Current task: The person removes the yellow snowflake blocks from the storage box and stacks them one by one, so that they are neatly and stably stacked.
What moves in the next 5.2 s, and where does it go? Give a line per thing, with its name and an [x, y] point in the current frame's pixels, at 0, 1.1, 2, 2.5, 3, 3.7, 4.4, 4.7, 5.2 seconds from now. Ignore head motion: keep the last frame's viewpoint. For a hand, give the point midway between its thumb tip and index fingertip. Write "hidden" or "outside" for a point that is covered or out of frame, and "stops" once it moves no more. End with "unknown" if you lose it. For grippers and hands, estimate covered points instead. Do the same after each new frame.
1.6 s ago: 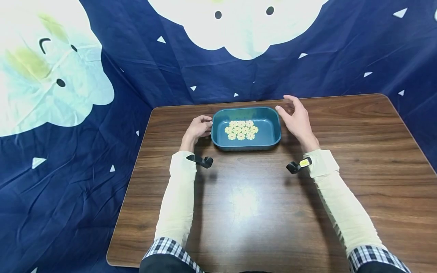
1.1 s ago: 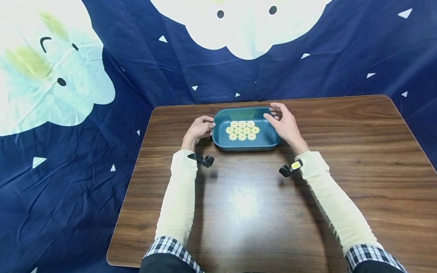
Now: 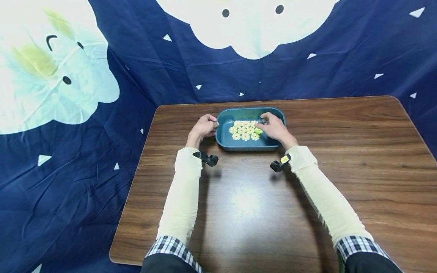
yellow snowflake block: [258, 130] [259, 132] [259, 132] [254, 128] [260, 120] [279, 115] [293, 118] [296, 122] [300, 128]
right hand: [253, 120] [254, 130] [255, 129] [252, 125] [259, 117] [278, 112] [293, 116] [297, 120] [301, 126]

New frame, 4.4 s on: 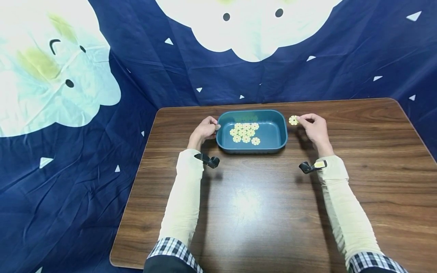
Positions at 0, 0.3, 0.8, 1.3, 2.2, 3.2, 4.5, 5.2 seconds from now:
yellow snowflake block: [294, 120] [296, 124] [300, 130] [302, 132] [302, 134] hidden [302, 134] [302, 134]
right hand: [293, 118] [297, 121] [301, 127] [303, 130] [305, 129] [291, 112] [257, 122] [250, 135]

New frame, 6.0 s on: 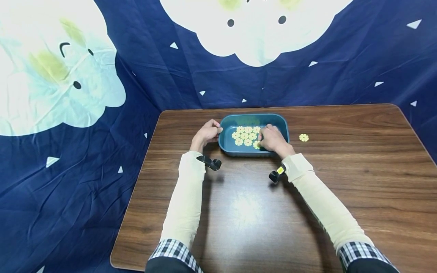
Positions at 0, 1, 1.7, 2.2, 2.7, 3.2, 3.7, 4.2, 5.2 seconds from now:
yellow snowflake block: [257, 145] [258, 132] [275, 123] [289, 123] [299, 126] [306, 133] [305, 136] stops
right hand: [254, 143] [256, 130] [275, 121] [289, 122] [299, 125] [306, 131] [307, 134] stops

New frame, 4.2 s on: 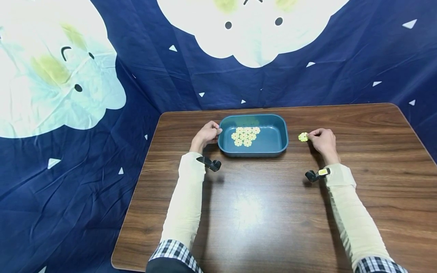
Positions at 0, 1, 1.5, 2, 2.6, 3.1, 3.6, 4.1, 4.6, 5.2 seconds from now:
right hand: [306, 135] [304, 136] [304, 136] [308, 131] [301, 120] [288, 117] [273, 117] [260, 122] [255, 124] [253, 126]

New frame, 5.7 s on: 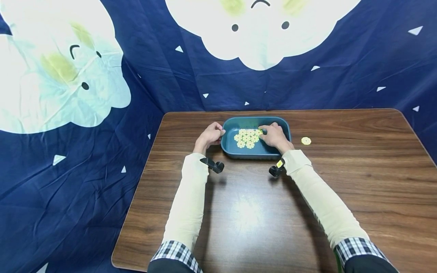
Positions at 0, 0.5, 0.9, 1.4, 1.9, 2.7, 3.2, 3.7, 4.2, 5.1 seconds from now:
yellow snowflake block: [259, 133] [262, 136] [259, 136] [262, 132] [267, 126] [286, 123] [299, 126] [306, 133] [307, 139] [307, 140]
right hand: [254, 131] [259, 136] [257, 133] [259, 129] [265, 124] [286, 121] [298, 124] [306, 132] [307, 137] [308, 138]

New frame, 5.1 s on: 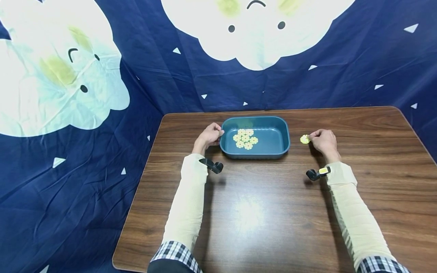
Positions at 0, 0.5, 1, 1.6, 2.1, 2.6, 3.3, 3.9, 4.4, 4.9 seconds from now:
right hand: [306, 137] [306, 137] [308, 134] [304, 122] [293, 118] [279, 118] [258, 126] [253, 132] [250, 137] [249, 140]

